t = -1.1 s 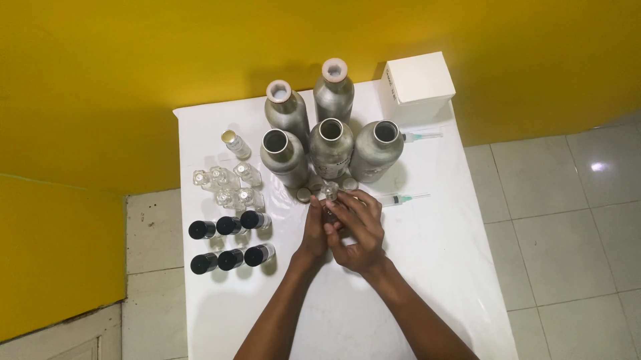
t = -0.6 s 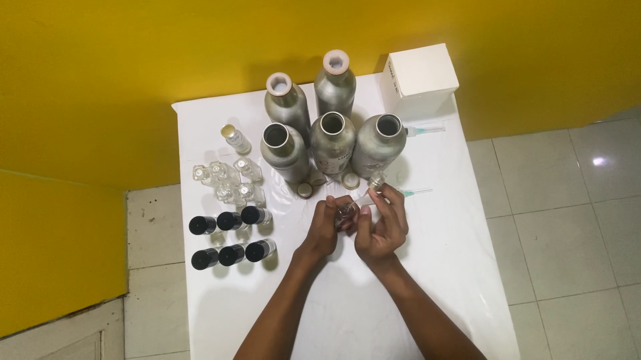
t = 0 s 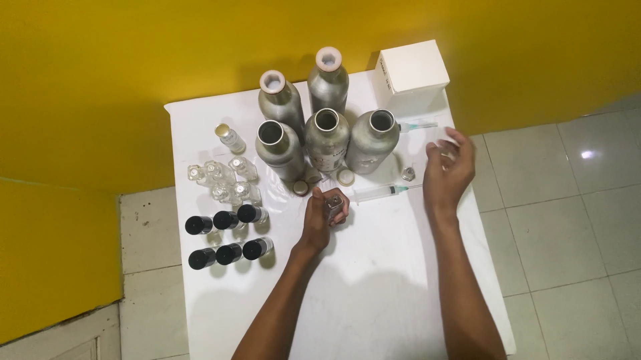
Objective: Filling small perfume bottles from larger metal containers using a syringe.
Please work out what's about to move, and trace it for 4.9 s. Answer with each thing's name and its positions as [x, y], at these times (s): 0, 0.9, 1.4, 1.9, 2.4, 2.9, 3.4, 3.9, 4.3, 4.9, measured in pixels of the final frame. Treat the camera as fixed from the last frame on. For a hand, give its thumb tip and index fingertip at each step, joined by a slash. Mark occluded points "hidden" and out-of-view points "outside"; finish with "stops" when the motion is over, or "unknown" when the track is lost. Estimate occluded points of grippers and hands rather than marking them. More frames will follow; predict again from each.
small clear glass perfume bottle: [334, 205] [336, 205] [330, 202] [316, 205] [314, 198] [310, 199] [308, 203] stops
clear syringe with green needle: [379, 193] [379, 193] [379, 193] [379, 193] [379, 193] [379, 192] [415, 197] [386, 77] [306, 13] [248, 29]
left hand: [314, 184]/[345, 213] [319, 183]/[346, 212] [313, 183]/[344, 211] [302, 190]/[333, 209] [314, 190]/[332, 201] [309, 193]/[329, 205] [305, 200]/[326, 207] [303, 198]/[325, 206] [303, 201]/[325, 207] [308, 205]/[329, 209]
right hand: [432, 144]/[446, 131] [390, 171]/[390, 168] [390, 183]/[387, 179] [357, 205]/[350, 194] [357, 204]/[352, 196] [354, 202]/[346, 192] [417, 217]/[410, 196] [471, 114]/[426, 90] [360, 57]/[333, 48] [304, 55]/[270, 51]

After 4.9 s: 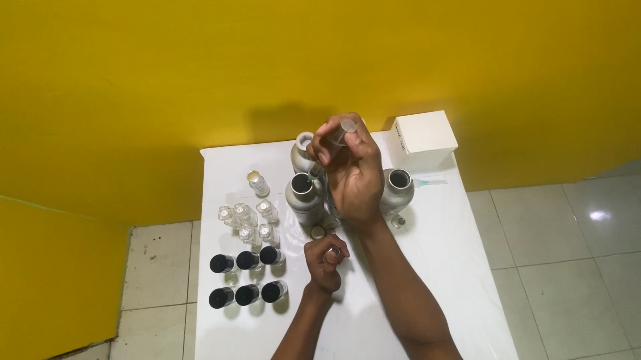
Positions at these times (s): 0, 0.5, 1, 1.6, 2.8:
clear syringe with green needle: [339, 138] [339, 147] [328, 152] [317, 154] [307, 159]
right hand: [352, 136]/[324, 131] [352, 146]/[320, 135] [345, 148]/[311, 133] [343, 134]/[295, 132] [322, 137]/[288, 135]

